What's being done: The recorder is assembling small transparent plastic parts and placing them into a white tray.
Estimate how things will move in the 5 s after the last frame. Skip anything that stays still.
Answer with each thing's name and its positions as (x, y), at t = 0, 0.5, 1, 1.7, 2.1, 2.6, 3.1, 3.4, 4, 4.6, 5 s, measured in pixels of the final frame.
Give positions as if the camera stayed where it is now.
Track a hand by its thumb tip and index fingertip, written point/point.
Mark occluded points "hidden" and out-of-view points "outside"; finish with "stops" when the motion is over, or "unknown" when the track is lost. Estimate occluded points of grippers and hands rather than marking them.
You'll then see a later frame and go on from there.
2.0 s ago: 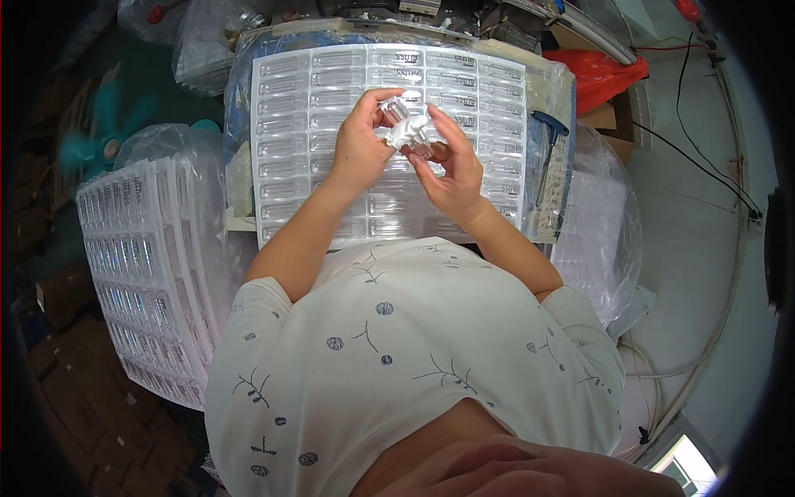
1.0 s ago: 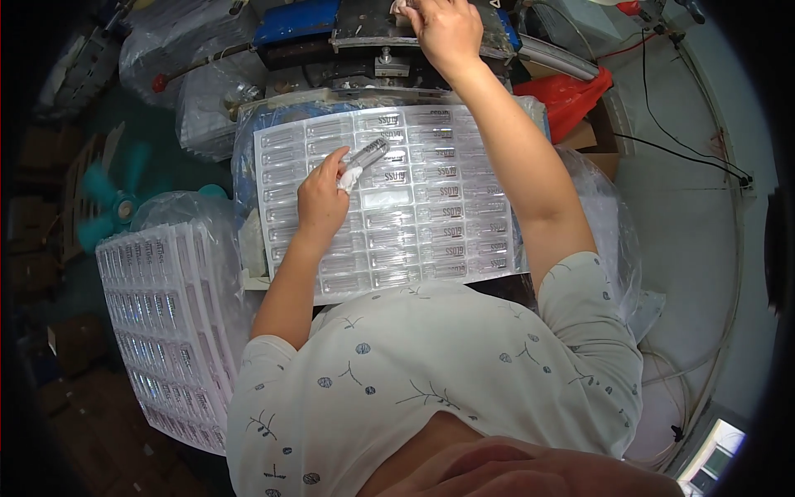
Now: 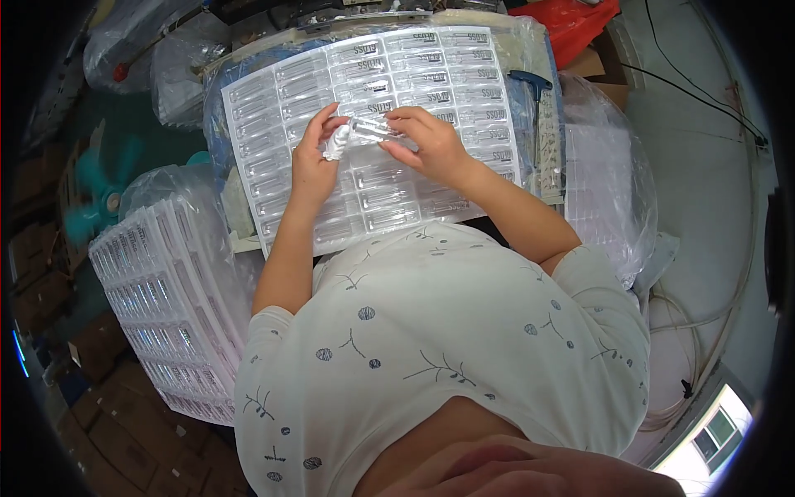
white wiping cloth: (337, 142) (344, 134) (365, 139) (332, 74) (315, 39) (297, 133) (346, 170) (349, 171) (357, 149) (363, 135) (370, 100)
clear plastic tube: hidden hidden hidden hidden (331, 6) (316, 103) (373, 154) stops
clear plastic tube: (373, 129) (367, 117) (367, 122) (450, 17) hidden hidden hidden hidden hidden hidden hidden
clear plastic tube: (380, 175) (380, 175) (380, 175) (380, 175) (380, 175) (380, 175) (380, 175) (378, 175) (384, 131) (386, 122) (394, 115)
left hand: (347, 143)/(343, 110) (359, 123)/(348, 89) (376, 125)/(355, 86) outside (308, 46)/(298, 13) (295, 135)/(292, 112) (331, 170)/(351, 151) (334, 169)/(352, 152) (368, 140)/(366, 109) (380, 125)/(369, 86) (383, 93)/(385, 85)
right hand: (384, 149)/(389, 131) (385, 154)/(394, 96) (386, 152)/(400, 99) (448, 30)/(457, 10) outside outside (398, 100)/(396, 87) (401, 184)/(395, 171) (401, 161)/(404, 132) (402, 158)/(416, 107) (408, 145)/(409, 120)

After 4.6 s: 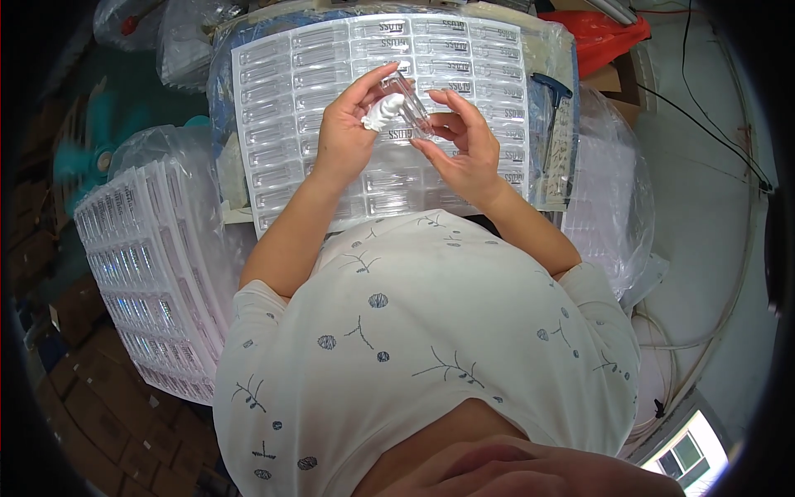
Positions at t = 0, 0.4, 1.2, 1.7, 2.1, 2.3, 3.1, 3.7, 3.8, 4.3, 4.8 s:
white wiping cloth: (381, 113) (393, 79) (324, 33) (317, 107) (362, 176) (365, 176) (371, 126) (408, 118) (411, 117) (414, 120) (417, 121)
clear plastic tube: hidden hidden outside (350, 71) (389, 158) stops
clear plastic tube: (409, 103) (417, 98) outside hidden hidden hidden hidden hidden hidden hidden hidden
clear plastic tube: (391, 179) (391, 179) (391, 179) (391, 179) (391, 179) (390, 181) (407, 121) (409, 114) (413, 115) (416, 112) (421, 111)
left hand: (401, 105)/(396, 63) (408, 73)/(411, 65) (321, 38)/(309, 5) (319, 107)/(319, 80) (346, 174)/(366, 157) (353, 170)/(373, 153) (389, 119)/(388, 88) (417, 113)/(404, 76) (415, 116)/(405, 78) (423, 114)/(414, 79) (427, 116)/(421, 77)
right hand: (416, 143)/(442, 92) (427, 131)/(435, 105) outside outside (421, 154)/(419, 140) (410, 188)/(406, 177) (415, 156)/(434, 106) (419, 152)/(450, 102) (418, 153)/(450, 102) (421, 149)/(461, 96) (421, 154)/(459, 99)

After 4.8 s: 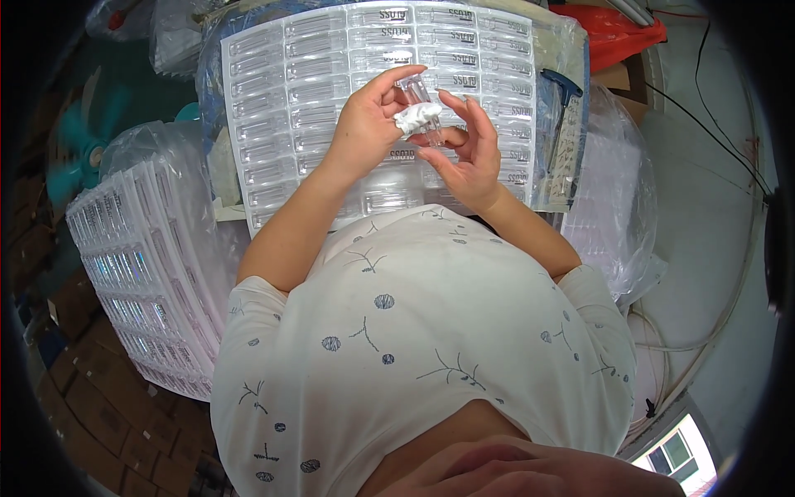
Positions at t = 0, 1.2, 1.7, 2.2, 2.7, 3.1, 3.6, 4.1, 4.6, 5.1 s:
white wiping cloth: (417, 118) outside (352, 203) (359, 194) (235, 167) (235, 150) (272, 145) (330, 141) (391, 89) (406, 74)
white compartment tray: (381, 108) (381, 108) (381, 108) (384, 107) (384, 105) (390, 94) stops
clear plastic tube: hidden outside (385, 190) (390, 181) (391, 172) stops
clear plastic tube: (389, 200) (389, 200) (389, 200) (389, 200) (389, 200) (389, 200) (389, 200) (389, 194) (429, 108) (443, 91)
left hand: (429, 113)/(423, 70) outside (340, 199)/(365, 178) (348, 188)/(366, 170) (235, 178)/(235, 154) (237, 159)/(233, 137) (237, 162)/(233, 132) (322, 147)/(335, 117) (406, 78)/(424, 59) (426, 68)/(439, 40)

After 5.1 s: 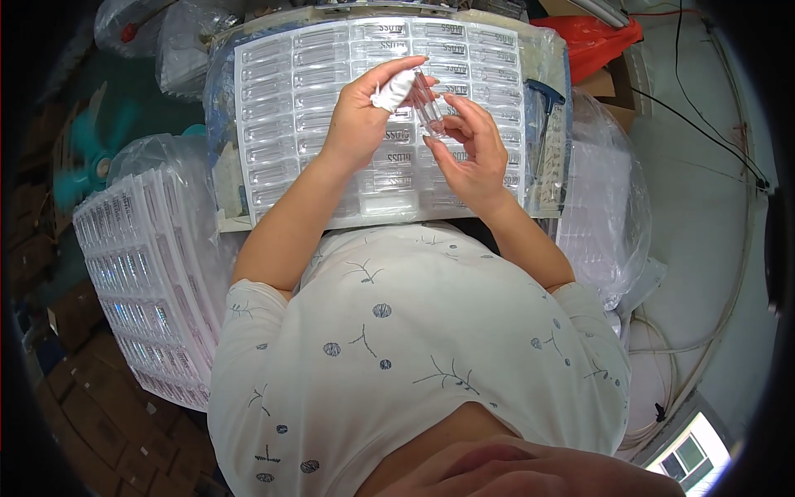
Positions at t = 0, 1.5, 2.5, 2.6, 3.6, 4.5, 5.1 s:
white wiping cloth: (394, 91) (359, 212) (318, 129) (310, 120) (377, 66) outside (258, 45)
clear plastic tube: (426, 103) hidden hidden hidden hidden hidden (285, 17)
clear plastic tube: (320, 36) (320, 36) (313, 40) (314, 38) (386, 60) outside outside
left hand: (412, 84)/(422, 58) (361, 200)/(370, 190) (307, 136)/(315, 106) (305, 125)/(309, 93) (383, 63)/(374, 18) outside (266, 39)/(259, 24)
right hand: (429, 140)/(450, 98) outside (336, 39)/(337, 29) (337, 41)/(337, 31) (397, 101)/(420, 42) outside outside

